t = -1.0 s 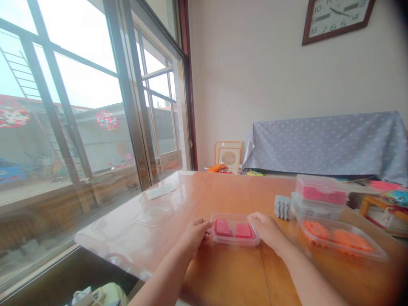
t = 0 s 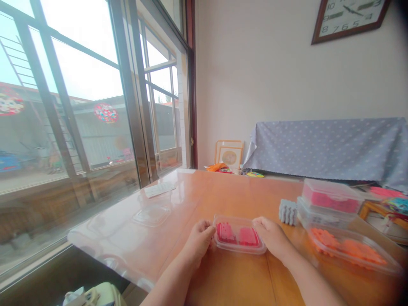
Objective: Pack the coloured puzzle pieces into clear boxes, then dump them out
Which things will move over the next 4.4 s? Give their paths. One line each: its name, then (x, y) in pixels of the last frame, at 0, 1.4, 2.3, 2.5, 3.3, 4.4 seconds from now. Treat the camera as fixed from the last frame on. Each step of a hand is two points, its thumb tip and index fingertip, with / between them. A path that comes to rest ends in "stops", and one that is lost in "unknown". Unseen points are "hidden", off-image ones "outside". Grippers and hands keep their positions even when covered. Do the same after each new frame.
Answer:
clear lidded box of red puzzle pieces: (238, 235) (237, 233) (230, 233) (233, 232) (342, 226) (340, 240)
left hand: (216, 227)/(214, 231) (217, 218)/(215, 221) (216, 222)/(213, 220) (217, 221)/(214, 222) (216, 220)/(213, 221) (215, 220)/(212, 224)
right hand: (255, 224)/(253, 229) (254, 221)/(253, 225) (245, 254)/(242, 251) (249, 250)/(245, 251) (379, 249)/(369, 243) (303, 252)/(295, 238)

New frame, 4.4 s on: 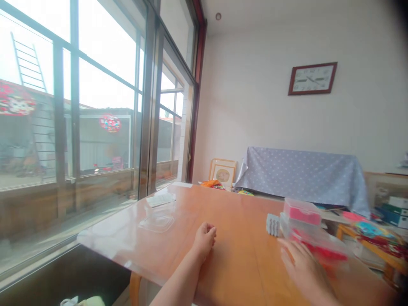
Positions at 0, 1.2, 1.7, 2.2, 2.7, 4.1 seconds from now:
clear open plastic box: (157, 223) (164, 227) (193, 232) (203, 222) (193, 216) (233, 234)
left hand: (218, 226)/(214, 230) (186, 234)/(175, 226) (197, 247)/(198, 240) (194, 230)/(198, 226) (204, 225)/(199, 220) (215, 237)/(222, 238)
right hand: (284, 252)/(279, 242) (253, 257)/(253, 262) (253, 256)/(253, 262) (253, 255)/(253, 261) (253, 255)/(253, 262) (262, 245)/(258, 249)

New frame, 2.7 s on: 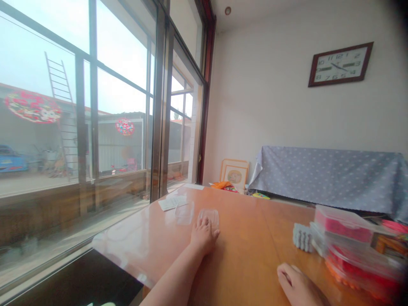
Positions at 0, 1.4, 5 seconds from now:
clear open plastic box: (208, 222) (260, 247) (301, 273)
stack of grey puzzle pieces: (302, 237) (302, 237) (248, 235)
left hand: (221, 234)/(214, 227) (235, 250)/(244, 252) (246, 251)/(245, 226)
right hand: (283, 273)/(283, 283) (294, 264)/(289, 268) (326, 263)/(325, 262)

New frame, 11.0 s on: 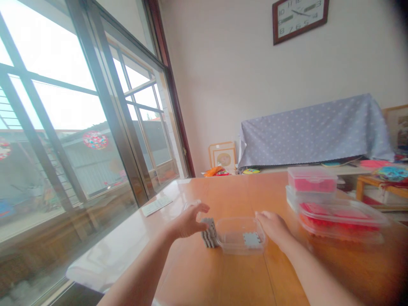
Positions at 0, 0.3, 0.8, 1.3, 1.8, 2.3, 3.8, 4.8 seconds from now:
grey foam puzzle piece: (208, 222) (207, 223) (207, 221) (209, 218) (233, 232) (234, 242) (232, 243) hidden
grey foam puzzle piece: hidden hidden hidden hidden hidden hidden (232, 224) (252, 237)
left hand: (204, 227)/(209, 212) (203, 232)/(209, 216) (206, 227)/(211, 212) (208, 226)/(212, 212) (235, 243)/(236, 231) (233, 237)/(237, 239) (231, 233)/(231, 221) (243, 233)/(249, 232)

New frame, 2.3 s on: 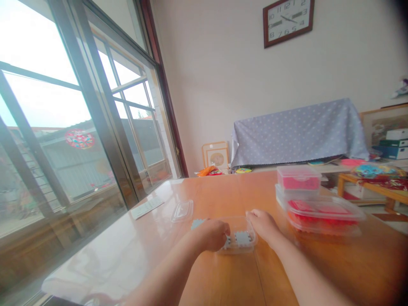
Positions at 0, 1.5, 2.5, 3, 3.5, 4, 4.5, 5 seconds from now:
grey foam puzzle piece: hidden (224, 224) (243, 236) stops
grey foam puzzle piece: hidden hidden hidden (200, 230) (199, 225) (222, 233) (226, 242) (223, 240)
left hand: (224, 237)/(229, 239) (223, 233)/(223, 221) (235, 232)/(240, 231) (201, 223)/(204, 214) (196, 231)/(200, 218) (225, 242)/(224, 231) (223, 237)/(230, 240) (203, 225)/(208, 220)

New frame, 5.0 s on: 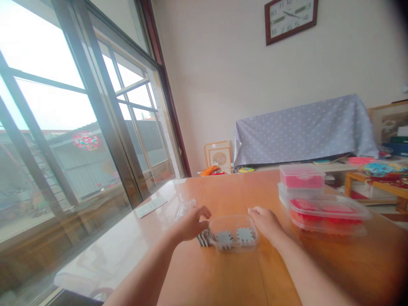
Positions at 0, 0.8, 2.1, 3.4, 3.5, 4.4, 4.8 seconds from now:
grey foam puzzle piece: hidden (214, 220) (245, 234) stops
left hand: (205, 224)/(210, 218) (214, 230)/(216, 217) (205, 224)/(207, 215) (218, 232)/(225, 231) (219, 233)/(226, 235) (208, 265)/(209, 258) (207, 264)/(212, 269)

